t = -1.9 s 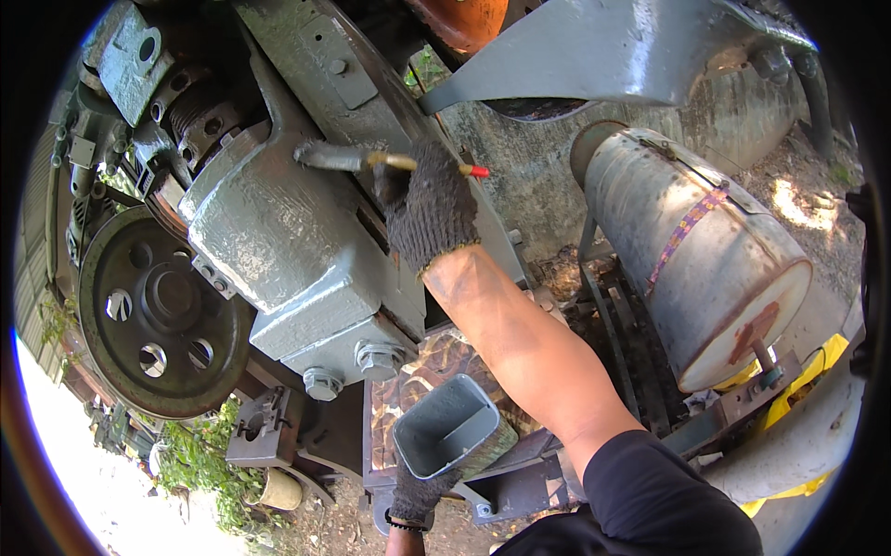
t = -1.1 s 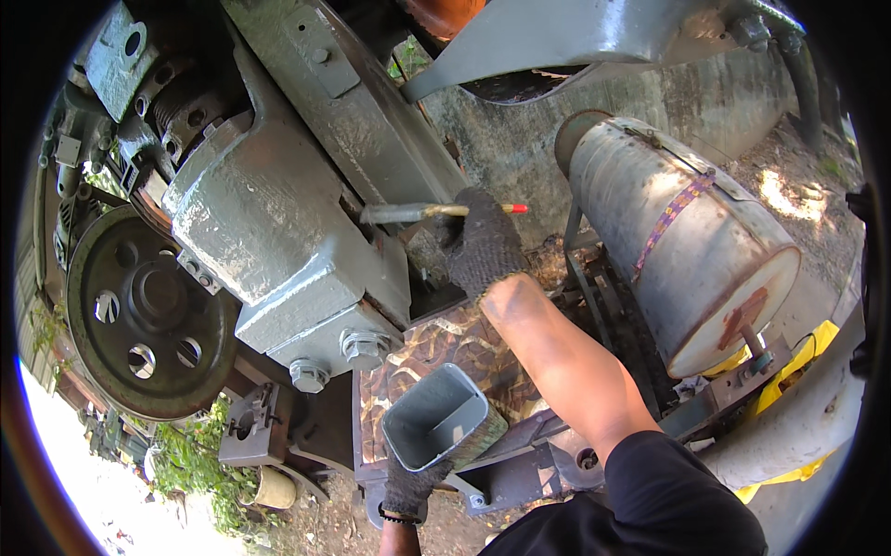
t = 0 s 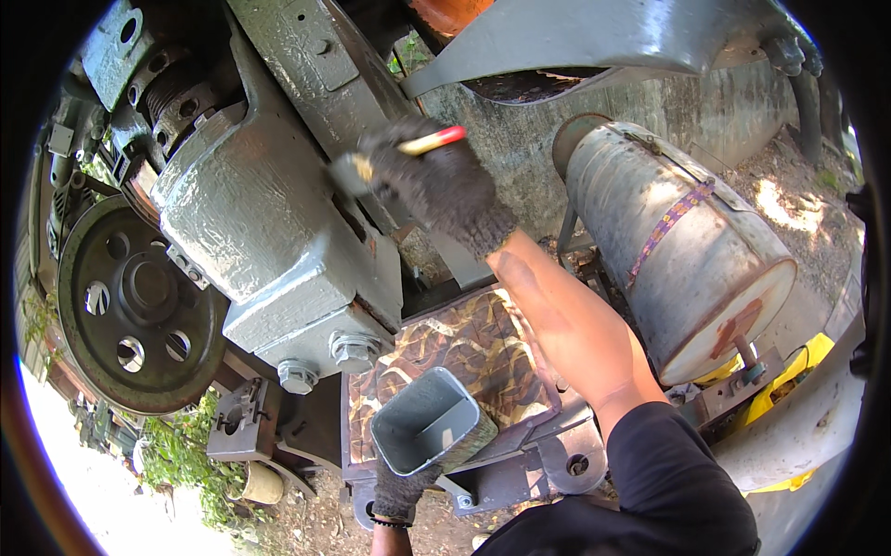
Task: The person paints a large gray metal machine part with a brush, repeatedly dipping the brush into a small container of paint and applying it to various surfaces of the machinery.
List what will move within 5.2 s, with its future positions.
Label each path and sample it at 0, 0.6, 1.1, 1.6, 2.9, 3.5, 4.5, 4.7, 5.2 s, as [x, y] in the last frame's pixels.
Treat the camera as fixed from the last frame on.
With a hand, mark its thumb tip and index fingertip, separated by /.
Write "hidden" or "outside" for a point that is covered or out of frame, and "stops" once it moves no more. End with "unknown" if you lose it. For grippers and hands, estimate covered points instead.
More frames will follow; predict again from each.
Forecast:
paintbrush with red-tipped wooden handle: [370, 164] [423, 217] [403, 240] [405, 242] [457, 274] [436, 255] [570, 364] [569, 354] [560, 355]
left hand: [437, 461]/[416, 434] [447, 467]/[409, 424] [436, 458]/[418, 438] [445, 466]/[408, 426] [437, 461]/[420, 443] [431, 461]/[419, 445] [447, 471]/[404, 423] [446, 456]/[398, 415] [449, 467]/[415, 429]
right hand: [375, 170]/[374, 164] [430, 215]/[426, 214] [407, 217]/[407, 225] [415, 214]/[412, 221] [481, 263]/[473, 264] [466, 255]/[456, 255] [597, 358]/[591, 350] [595, 352]/[592, 343] [585, 343]/[578, 340]

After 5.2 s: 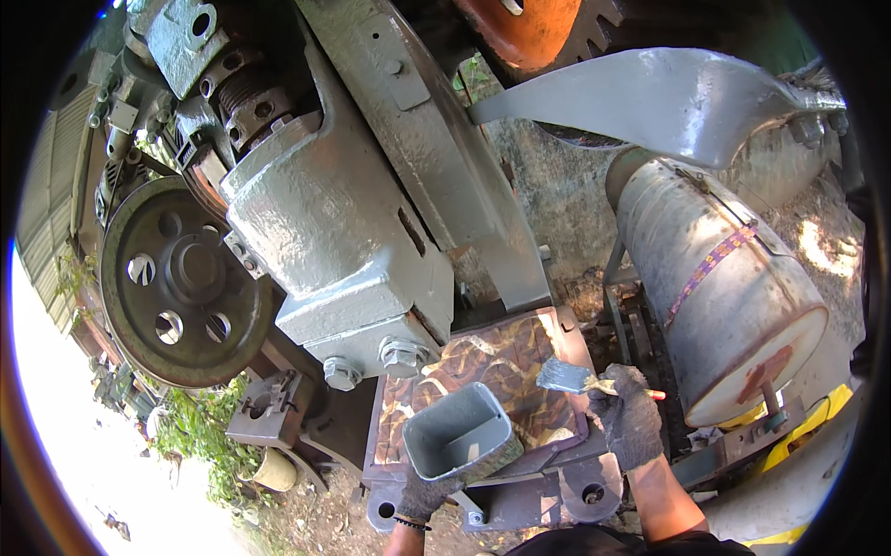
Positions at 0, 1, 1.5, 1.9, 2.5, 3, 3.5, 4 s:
paintbrush with red-tipped wooden handle: [593, 384] [596, 390] [587, 376] [594, 369] [559, 462] [421, 432] [389, 457] [414, 461]
small rectangular paint container: [461, 434] [466, 432] [481, 430] [479, 429] [450, 421] [423, 426] [406, 429] [431, 459]
left hand: [469, 480]/[443, 439] [475, 470]/[447, 434] [488, 472]/[443, 425] [488, 469]/[438, 418] [449, 462]/[409, 398] [426, 462]/[396, 407] [412, 465]/[387, 413] [424, 489]/[400, 430]
right hand: [618, 375]/[612, 372] [619, 388]/[616, 378] [611, 375]/[609, 360] [615, 373]/[612, 362] [566, 483]/[562, 473] [424, 456]/[440, 435] [391, 477]/[401, 461] [418, 467]/[417, 455]

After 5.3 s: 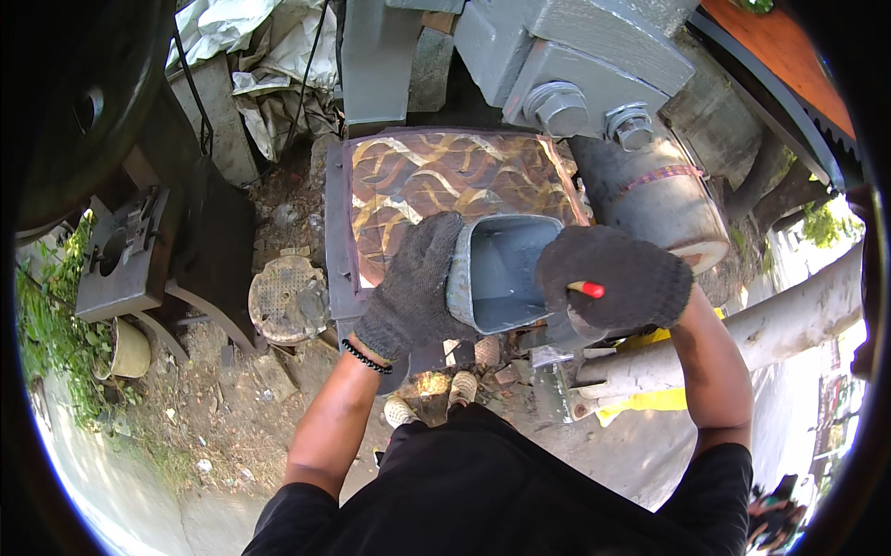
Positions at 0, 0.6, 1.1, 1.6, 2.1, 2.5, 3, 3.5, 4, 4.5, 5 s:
paintbrush with red-tipped wooden handle: [571, 285] [558, 257] [566, 242] [612, 268] [677, 246] [621, 241] [645, 214] [652, 219] [667, 232] [720, 210] [710, 166]
small rectangular paint container: [504, 272] [503, 271] [509, 269] [502, 262] [454, 233] [441, 226] [433, 226] [435, 225] [428, 226] [445, 228] [464, 234]
left hand: [474, 321]/[456, 225] [477, 324]/[456, 223] [481, 320]/[463, 223] [476, 317]/[448, 222] [450, 283]/[408, 204] [447, 275]/[399, 200] [440, 277]/[392, 208] [436, 272]/[399, 216] [427, 275]/[392, 223] [451, 281]/[402, 208] [462, 294]/[429, 215]
right hand: [573, 298]/[560, 292] [554, 267]/[553, 248] [556, 254]/[553, 239] [610, 290]/[599, 271] [674, 269]/[687, 257] [601, 262]/[622, 252] [619, 251]/[637, 237] [635, 241]/[656, 234] [651, 244]/[654, 238] [727, 229]/[733, 215] [750, 158]/[740, 164]

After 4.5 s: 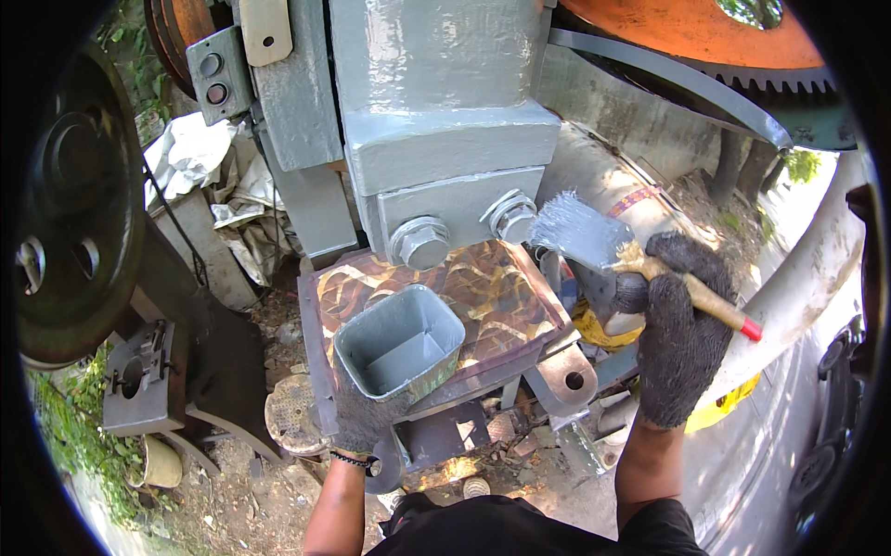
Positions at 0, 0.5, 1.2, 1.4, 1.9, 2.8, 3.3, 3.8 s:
paintbrush with red-tipped wooden handle: [635, 261] [599, 227] [531, 284] [494, 333] [510, 308] [488, 320] [499, 335] [493, 314]
small rectangular paint container: [400, 345] [417, 347] [440, 353] [441, 354] [435, 353] [427, 351] [415, 347] [411, 346]
left hand: [416, 390]/[359, 335] [428, 399]/[381, 338] [438, 416]/[386, 350] [439, 415]/[385, 348] [433, 415]/[380, 346] [420, 409]/[398, 351] [411, 410]/[371, 344] [411, 411]/[376, 343]
right hand: [646, 281]/[654, 259] [637, 199]/[637, 205] [505, 330]/[491, 297] [483, 368]/[472, 338] [485, 348]/[473, 311] [464, 374]/[452, 333] [456, 375]/[460, 341] [441, 379]/[445, 329]

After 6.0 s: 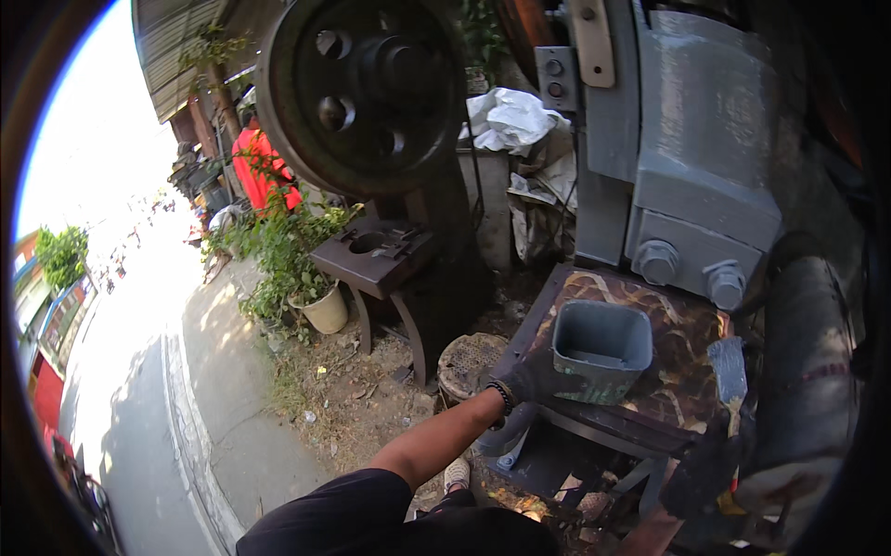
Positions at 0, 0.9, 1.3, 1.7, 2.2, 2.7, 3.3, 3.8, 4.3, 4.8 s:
paintbrush with red-tipped wooden handle: [732, 410] [715, 385] [704, 379] [718, 382] [703, 362] [720, 377] [732, 360] [752, 361] [758, 368] [786, 336]
small rectangular paint container: [601, 349] [569, 334] [565, 331] [565, 334] [562, 331] [566, 339] stops
left hand: [581, 383]/[570, 322] [547, 371]/[549, 353] [546, 372]/[551, 353] [546, 371]/[548, 352] [542, 373]/[545, 353] [545, 373]/[546, 350] [547, 376]/[550, 352] stops
right hand: [740, 457]/[748, 434] [681, 400]/[714, 392] [664, 395]/[700, 383] [694, 395]/[706, 386] [676, 396]/[701, 380] [691, 402]/[718, 382] [714, 391]/[732, 369] [744, 401]/[758, 373] [752, 385]/[755, 375] [782, 380]/[783, 364]

